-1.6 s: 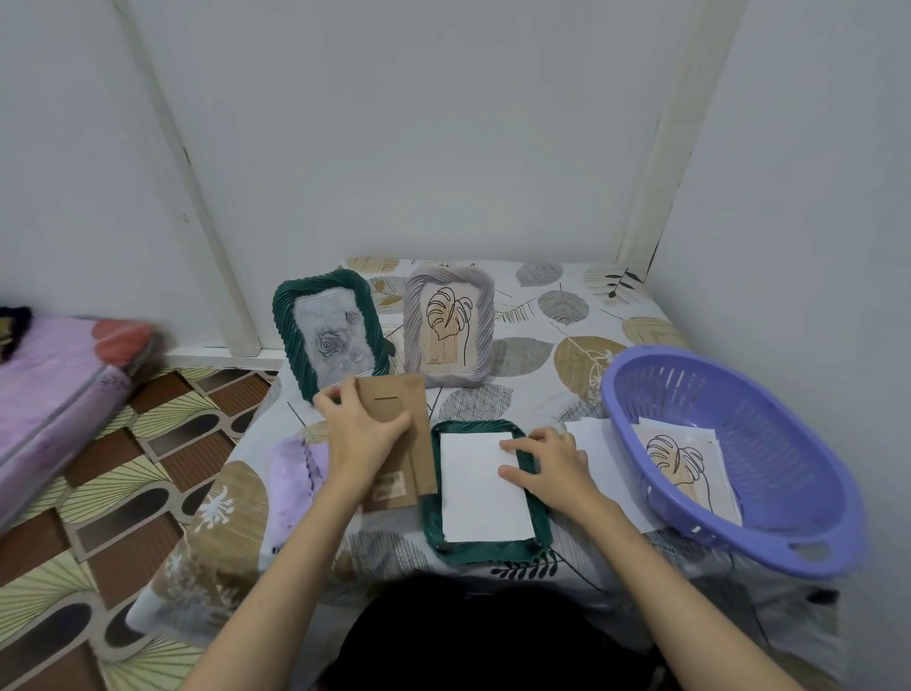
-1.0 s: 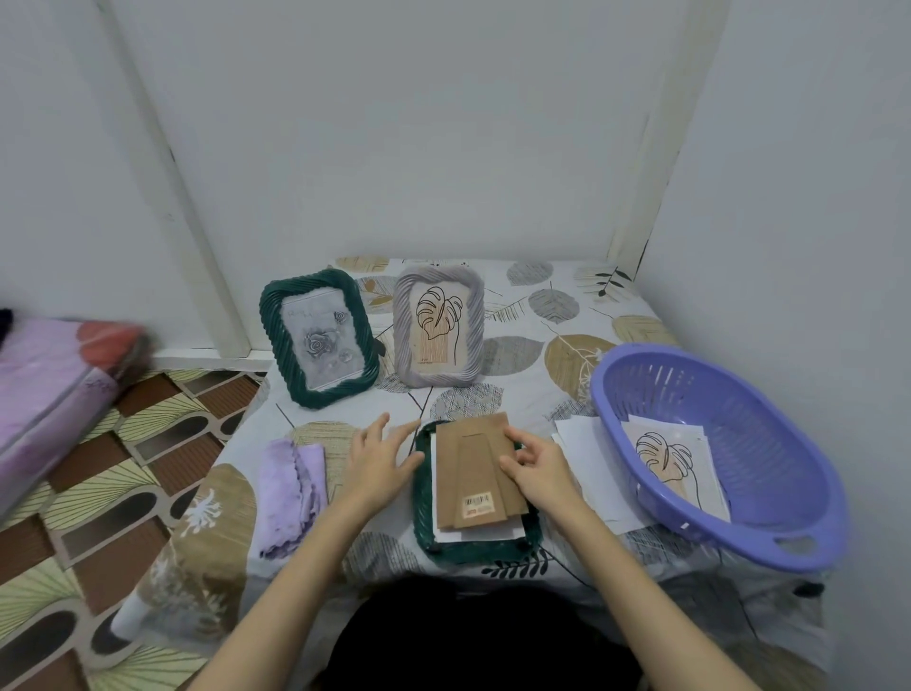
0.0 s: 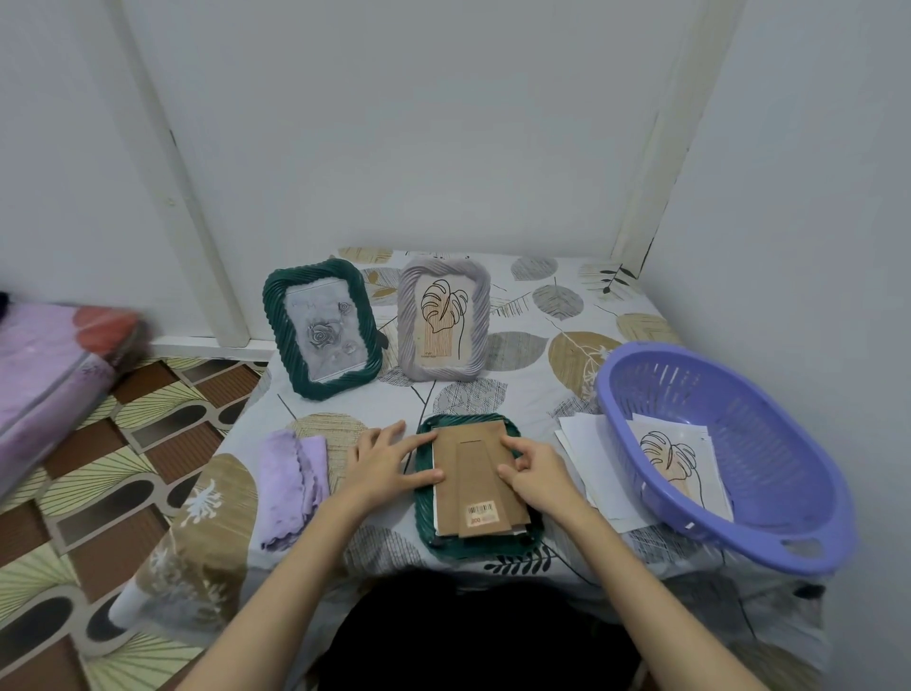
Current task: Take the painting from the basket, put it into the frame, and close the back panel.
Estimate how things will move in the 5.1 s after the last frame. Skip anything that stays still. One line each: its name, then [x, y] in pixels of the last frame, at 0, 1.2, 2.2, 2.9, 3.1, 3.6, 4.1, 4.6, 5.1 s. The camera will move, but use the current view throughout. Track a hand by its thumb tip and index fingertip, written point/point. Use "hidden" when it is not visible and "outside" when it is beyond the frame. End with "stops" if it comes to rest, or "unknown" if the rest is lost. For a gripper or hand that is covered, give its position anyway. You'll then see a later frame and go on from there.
left hand: [444, 471]/[436, 428] [443, 470]/[434, 427] [483, 525]/[465, 446] [483, 525]/[465, 447] [482, 524]/[465, 448] [450, 444]/[431, 408] [456, 442]/[433, 414] [450, 544]/[451, 478] [451, 551]/[451, 475]
right hand: [499, 467]/[503, 433] [511, 518]/[499, 453] [521, 537]/[513, 513] [494, 440]/[499, 413] [495, 441]/[498, 419] [497, 440]/[500, 416] [498, 439]/[502, 414] [494, 523]/[497, 475] [487, 524]/[497, 477]

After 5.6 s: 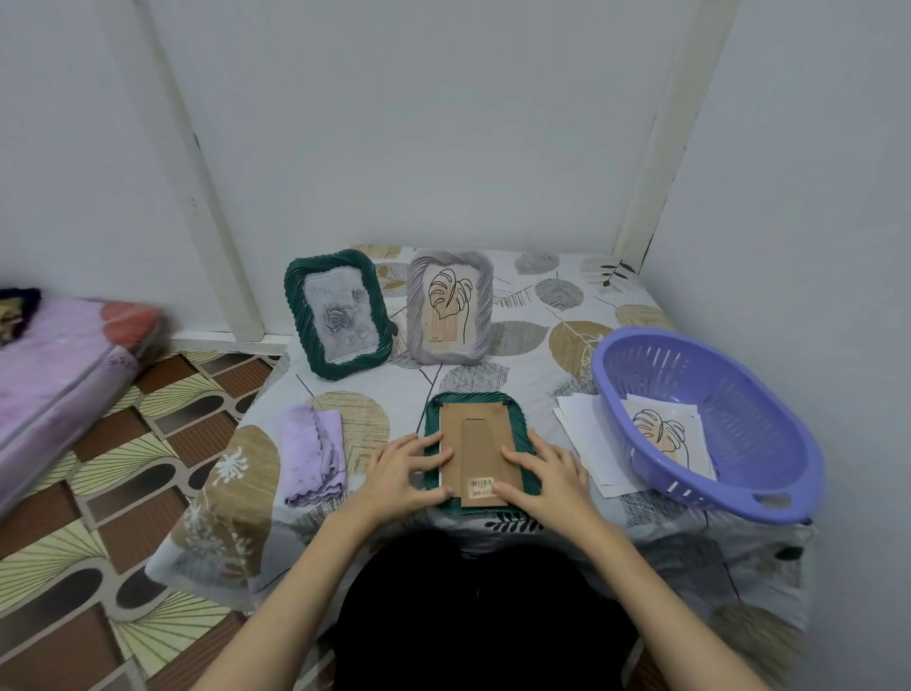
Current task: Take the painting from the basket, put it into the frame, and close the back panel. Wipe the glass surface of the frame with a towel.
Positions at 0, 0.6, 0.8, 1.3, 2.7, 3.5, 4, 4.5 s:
brown cardboard back panel: [477, 453] [496, 411] [505, 394] hidden hidden hidden hidden hidden
green picture frame with cat drawing: [480, 454] [493, 421] [503, 399] [478, 423] [459, 443] [459, 437] stops
lilac towel: [313, 454] [313, 454] [313, 454] [313, 454] [478, 411] [479, 421] [452, 413] [442, 412]
left hand: [462, 497]/[456, 445] [422, 379]/[446, 382] [428, 381]/[452, 381] [473, 462]/[431, 413] [429, 374]/[452, 362] [439, 486]/[425, 398] stops
right hand: [489, 488]/[499, 449] [452, 477]/[464, 401] [512, 433]/[490, 392] [514, 441]/[526, 408] [455, 391]/[475, 355] [470, 417]/[476, 391] [447, 409]/[448, 406] [433, 406]/[427, 385]

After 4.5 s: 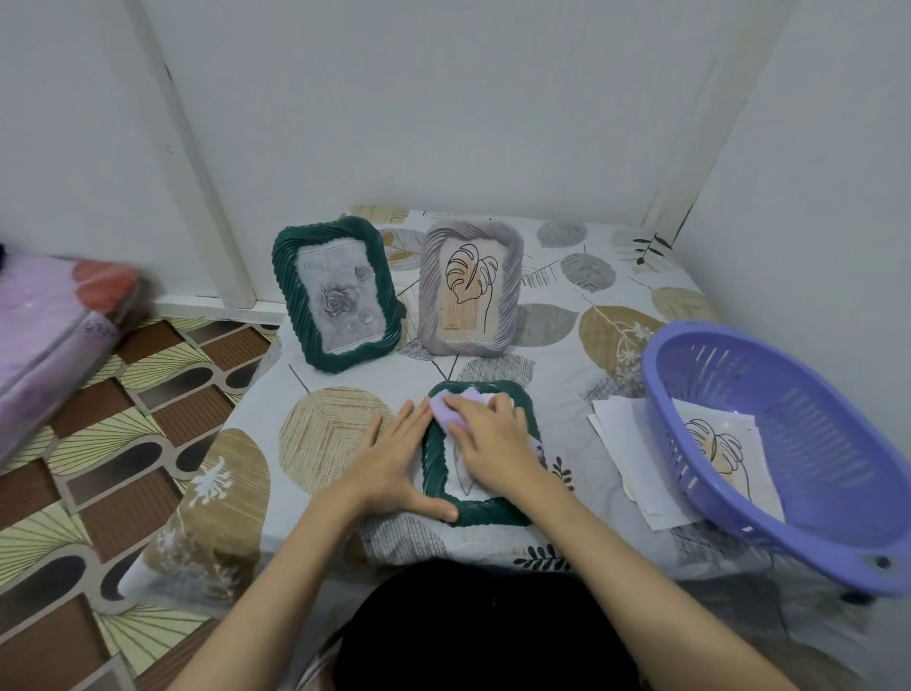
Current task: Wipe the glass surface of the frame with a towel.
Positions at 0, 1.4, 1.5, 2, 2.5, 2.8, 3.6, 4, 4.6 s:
lilac towel: [457, 410] [496, 403] [482, 407] [473, 441] [487, 467] [480, 474] [521, 463] [529, 456] [478, 421]
right hand: [453, 414]/[444, 386] [488, 407]/[480, 396] [464, 411]/[462, 402] [461, 453]/[463, 439] [473, 480]/[470, 459] [465, 488]/[458, 475] [515, 454]/[508, 441] [527, 442]/[520, 436] [475, 419]/[478, 406]

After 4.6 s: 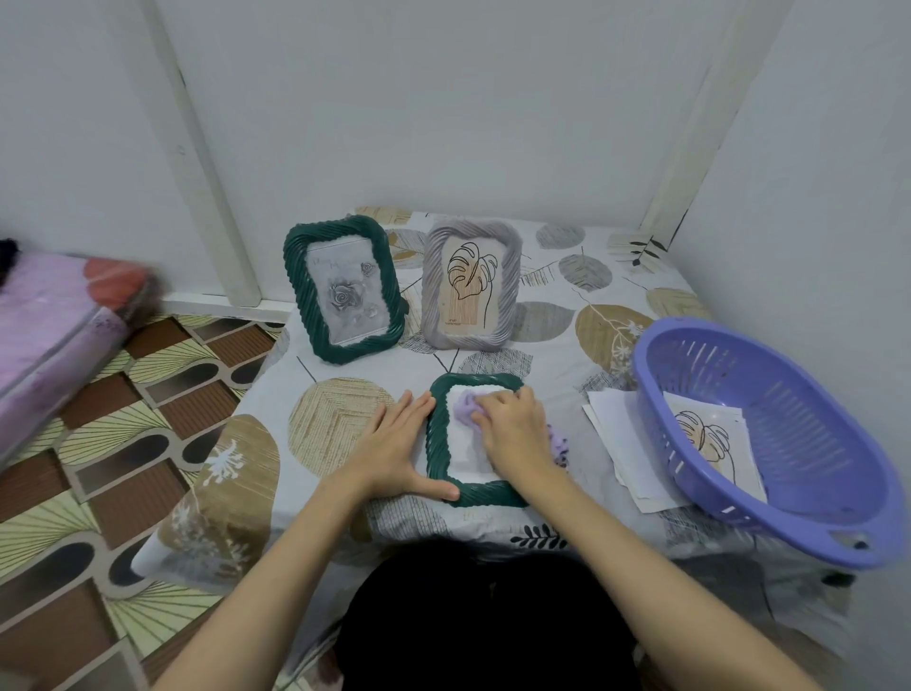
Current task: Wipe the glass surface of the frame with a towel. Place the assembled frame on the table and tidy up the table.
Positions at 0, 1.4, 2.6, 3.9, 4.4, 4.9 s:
green picture frame with cat drawing: [481, 439] [483, 438] [487, 440] [489, 439] [533, 389] [594, 363]
lilac towel: [477, 412] [470, 416] [568, 472] [313, 438] stops
left hand: [462, 495]/[436, 391] [461, 495]/[436, 391] [474, 496]/[441, 397] [457, 456]/[452, 397] [488, 417]/[485, 322] [542, 394]/[533, 289]
right hand: [474, 408]/[477, 395] [463, 420]/[456, 413] [566, 460]/[554, 418] [533, 463]/[541, 410] [582, 420]/[621, 347] [627, 342]/[690, 245]

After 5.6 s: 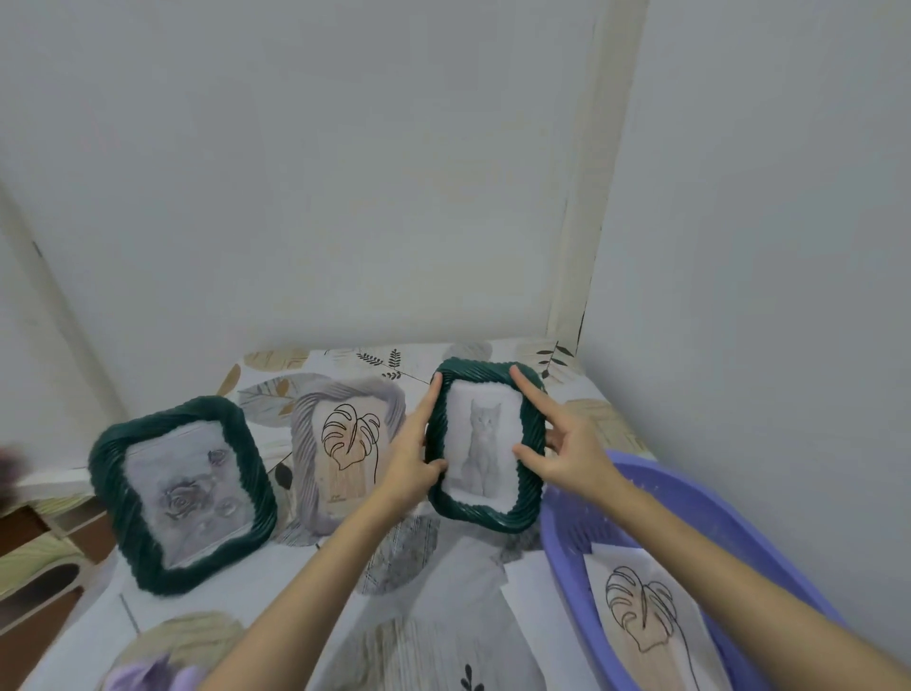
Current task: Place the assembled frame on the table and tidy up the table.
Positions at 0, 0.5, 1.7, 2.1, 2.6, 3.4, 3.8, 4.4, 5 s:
green picture frame with cat drawing: [484, 445] [486, 458] stops
purple plastic basket: [683, 591] [683, 591] [677, 598] [708, 581] [667, 598] [751, 690] [751, 690] [693, 612] [683, 572]
stack of white paper prints: [548, 627] [548, 627] [548, 627] [569, 624] [450, 520] [651, 550] [660, 617] stops
left hand: [444, 460]/[442, 370] [439, 475]/[440, 395] [572, 637]/[523, 557] [564, 654]/[561, 587] [449, 558]/[401, 461] [640, 582]/[621, 500] [639, 612]/[640, 593] [597, 616]/[578, 575] outside/[208, 684]
right hand: [515, 444]/[511, 367] [510, 466]/[502, 387] [789, 639]/[758, 568] [859, 650]/[819, 563] [805, 652]/[770, 573] [709, 588]/[718, 521] [700, 629]/[701, 620] [831, 638]/[787, 589] [454, 667]/[434, 643]

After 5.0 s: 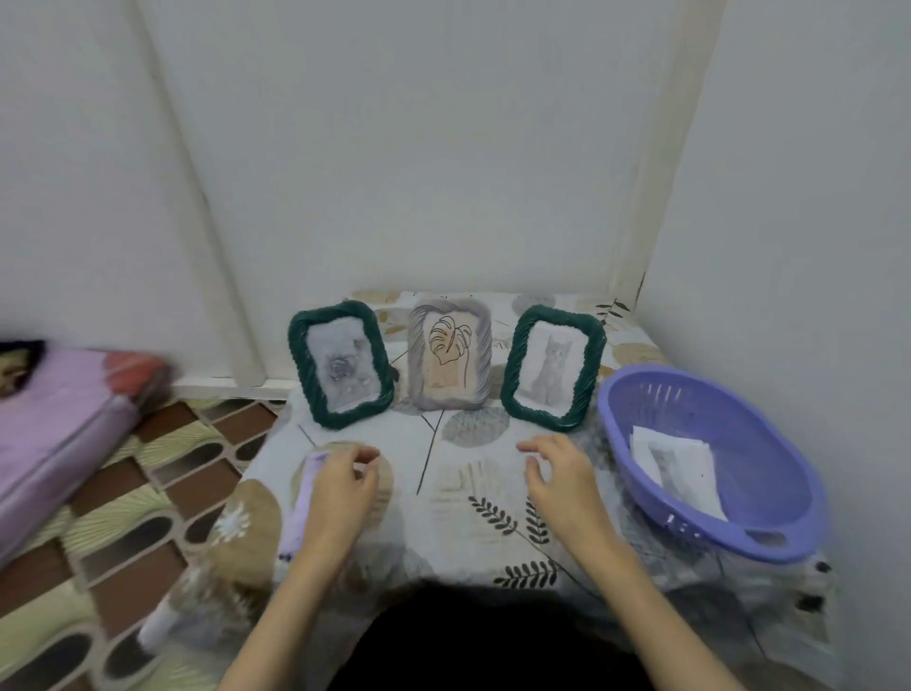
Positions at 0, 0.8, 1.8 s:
lilac towel: [303, 506] [332, 506] [318, 488]
left hand: [372, 463]/[377, 455] [300, 508]/[315, 490] [292, 483]/[281, 457]
right hand: [530, 459]/[516, 448] [322, 515]/[341, 524] [321, 480]/[328, 437]

